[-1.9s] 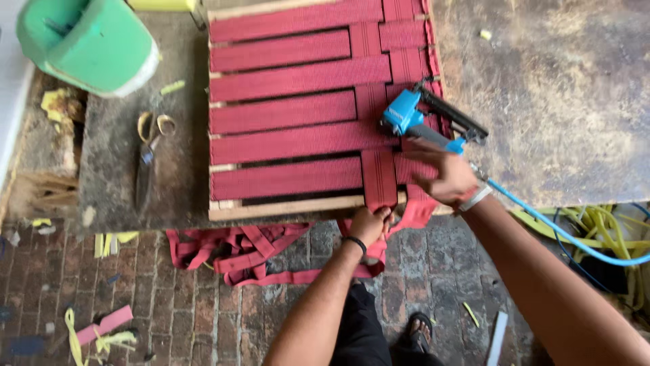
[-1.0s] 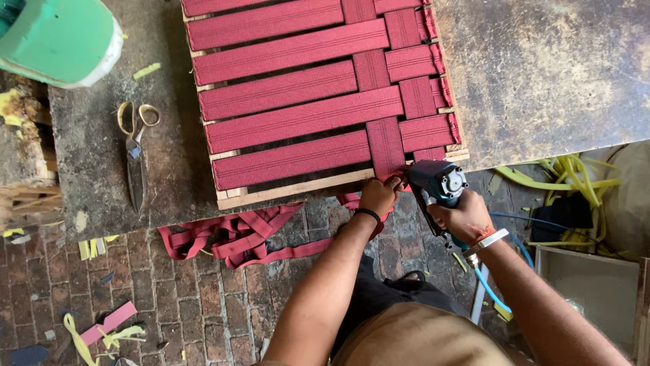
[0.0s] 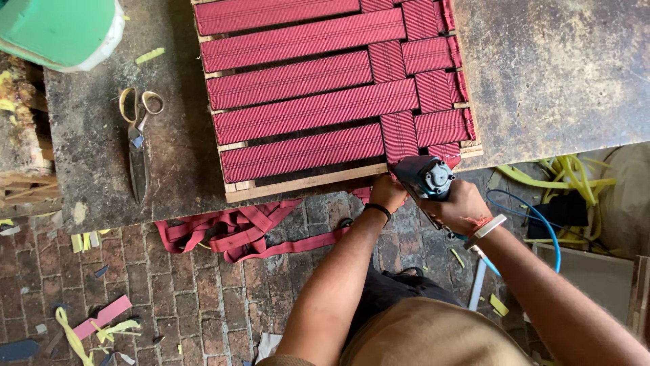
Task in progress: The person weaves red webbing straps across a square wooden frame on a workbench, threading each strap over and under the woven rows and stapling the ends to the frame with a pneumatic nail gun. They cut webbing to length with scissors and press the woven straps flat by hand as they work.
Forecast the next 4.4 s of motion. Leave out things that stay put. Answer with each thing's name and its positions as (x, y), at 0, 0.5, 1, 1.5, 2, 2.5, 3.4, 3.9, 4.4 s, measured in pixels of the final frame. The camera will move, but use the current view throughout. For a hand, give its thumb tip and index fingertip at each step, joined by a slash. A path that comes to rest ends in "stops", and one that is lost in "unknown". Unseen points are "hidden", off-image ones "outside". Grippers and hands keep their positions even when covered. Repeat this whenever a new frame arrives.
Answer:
blue pneumatic nail gun: (427, 185) (457, 192) (457, 191) (436, 88) (362, 25) (382, 22) stops
brass-handled scissors: (137, 137) (137, 137) (137, 137) (137, 137) (137, 137) (137, 137) (112, 110) (182, 148) (431, 154)
long red webbing strap: (390, 179) (396, 181) (390, 181) (370, 187) (327, 206) (300, 234) (229, 223) stops
left hand: (409, 182)/(407, 194) (412, 177)/(413, 193) (408, 174)/(412, 186) (379, 171)/(383, 170) (327, 203)/(315, 204) (297, 231)/(293, 228) (168, 150)/(151, 144) (227, 181)/(239, 185) (388, 168)/(383, 170)
right hand: (422, 203)/(437, 205) (442, 205)/(447, 207) (443, 202)/(451, 208) (443, 121)/(439, 79) (352, 76)/(339, 40) (291, 142)/(271, 106) (291, 143)/(285, 102) (282, 144)/(263, 99) (424, 153)/(400, 155)

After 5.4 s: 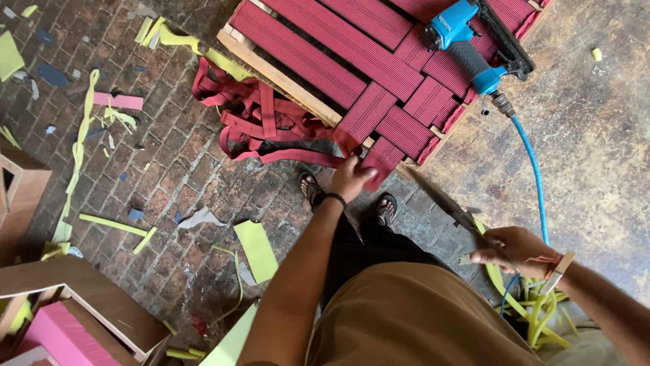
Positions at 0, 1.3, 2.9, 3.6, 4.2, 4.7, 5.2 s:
brass-handled scissors: (462, 218) (387, 165) (252, 274) (259, 249) (269, 267) (278, 243) (283, 245)
long red webbing strap: (343, 163) (332, 192) outside (237, 309) (291, 296) (280, 282) outside
left hand: (375, 169)/(364, 162) (329, 178)/(330, 185) outside outside (229, 359)/(224, 354) (225, 334)/(220, 330) outside
right hand: (472, 256)/(486, 256) (409, 189)/(420, 197) (267, 227)/(290, 236) (277, 212)/(298, 221) (296, 236)/(307, 230) (304, 218)/(316, 213) (307, 217)/(319, 212)

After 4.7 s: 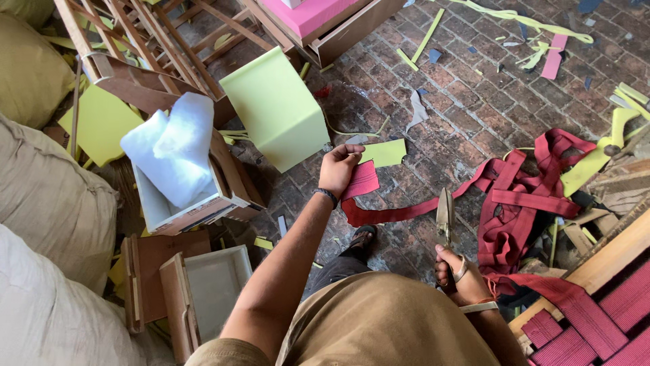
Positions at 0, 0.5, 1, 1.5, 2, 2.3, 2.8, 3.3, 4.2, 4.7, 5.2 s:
brass-handled scissors: (446, 230) (445, 236) (466, 238) (455, 224) (489, 223) (527, 259) (493, 213) (439, 184) (523, 250) (543, 342) outside
long red webbing strap: (360, 195) (299, 143) (361, 189) (363, 190) (383, 189) (434, 189) (412, 163) (346, 169) (430, 176) (459, 229) (488, 312)
left hand: (358, 153)/(361, 149) (247, 59)/(226, 43) (360, 137)/(365, 136) (364, 144)/(370, 144) (391, 151)/(396, 151) (455, 164)/(461, 164) (422, 131)/(429, 129) (340, 125)/(344, 122) (445, 146)/(451, 145) (500, 227)/(504, 230) (521, 335)/(535, 317)
right hand: (440, 247)/(441, 260) (441, 252)/(443, 265) (453, 261)/(451, 274) (445, 249)/(442, 259) (459, 258)/(457, 263) (501, 296)/(482, 302) (475, 250)/(467, 263) (439, 215)/(439, 231) (493, 283)/(487, 297) (486, 355)/(464, 362) outside

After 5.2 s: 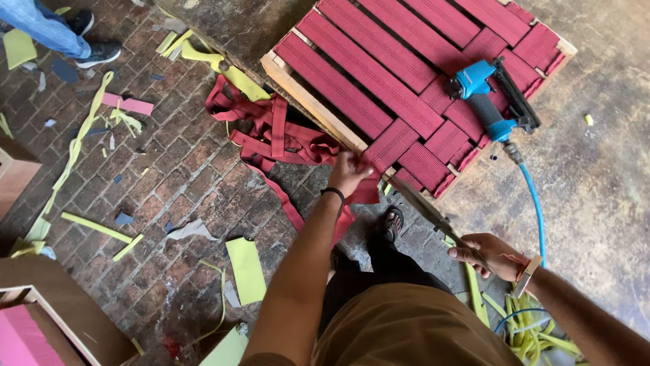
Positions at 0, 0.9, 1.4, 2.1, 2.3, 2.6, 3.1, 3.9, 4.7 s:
brass-handled scissors: (435, 219) (383, 174) (370, 166) (520, 61) (532, 54) (537, 82) stops
long red webbing strap: (360, 189) (356, 191) (346, 195) (338, 111) (340, 67) (339, 5) (369, 25) (385, 94) (387, 131)
left hand: (372, 167)/(355, 152) (360, 179)/(354, 180) (352, 179)/(341, 179) (353, 76)/(350, 81) (359, 27)/(367, 29) outside outside outside (328, 130)/(331, 137)
right hand: (451, 251)/(462, 262) (403, 204)/(407, 211) (393, 198)/(399, 202) (509, 92)/(520, 95) (499, 104)/(506, 98) (317, 102)/(339, 69) (374, 33)/(362, 38) (406, 80)/(409, 71) (478, 118)/(466, 109)

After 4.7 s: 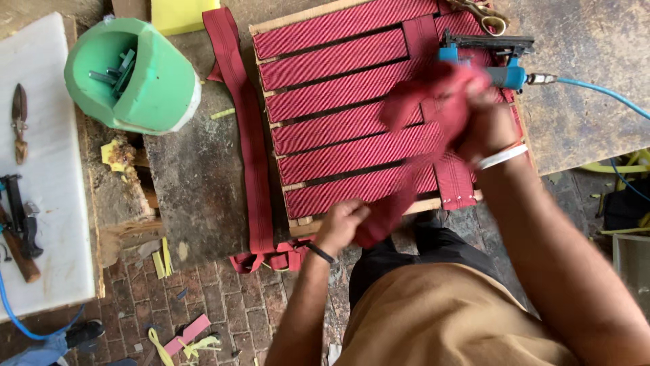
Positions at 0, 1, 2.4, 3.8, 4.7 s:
long red webbing strap: (416, 163) (397, 190) (419, 224) (418, 207) (391, 120)
left hand: (367, 207)/(373, 208) (367, 156)/(364, 143) (406, 172)/(400, 174) (410, 187)/(410, 171) (385, 119)/(391, 119)
right hand: (480, 82)/(463, 87) (434, 219)/(423, 213) (427, 213)/(424, 209) (444, 206)/(458, 198) (371, 166)/(396, 138)

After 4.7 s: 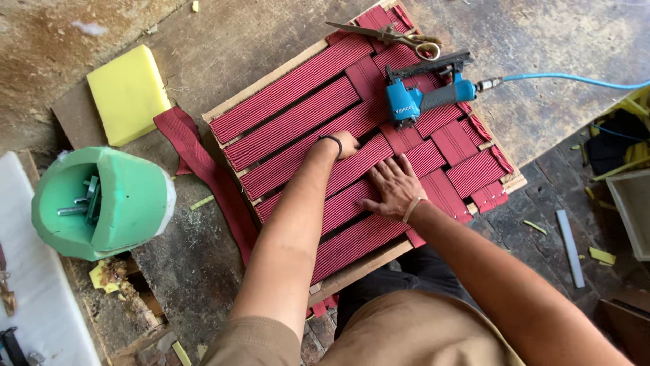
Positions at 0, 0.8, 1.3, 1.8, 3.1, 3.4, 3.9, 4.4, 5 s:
blue pneumatic nail gun: (427, 89) (427, 89) (427, 89) (427, 89) (427, 89) (427, 89) (427, 89) (356, 49) (343, 33)
long red webbing strap: (364, 148) (341, 109) (338, 128) (338, 128) (320, 78) (322, 75) (327, 83) (331, 74) (334, 76)
left hand: (358, 150)/(363, 148) (327, 94)/(324, 92) (324, 115)/(333, 112) (319, 119)/(329, 119) (312, 69)/(307, 63) (307, 60)/(310, 62) (316, 65)/(313, 62) (315, 55)/(313, 54) (314, 55)/(312, 53)
right hand: (360, 202)/(374, 167) (333, 161)/(336, 121) (325, 154)/(334, 124) (333, 148)/(335, 124) (321, 62)/(314, 51) (334, 71)/(336, 55) (424, 136)/(420, 82) (356, 72)/(361, 71) (343, 54)/(353, 60)

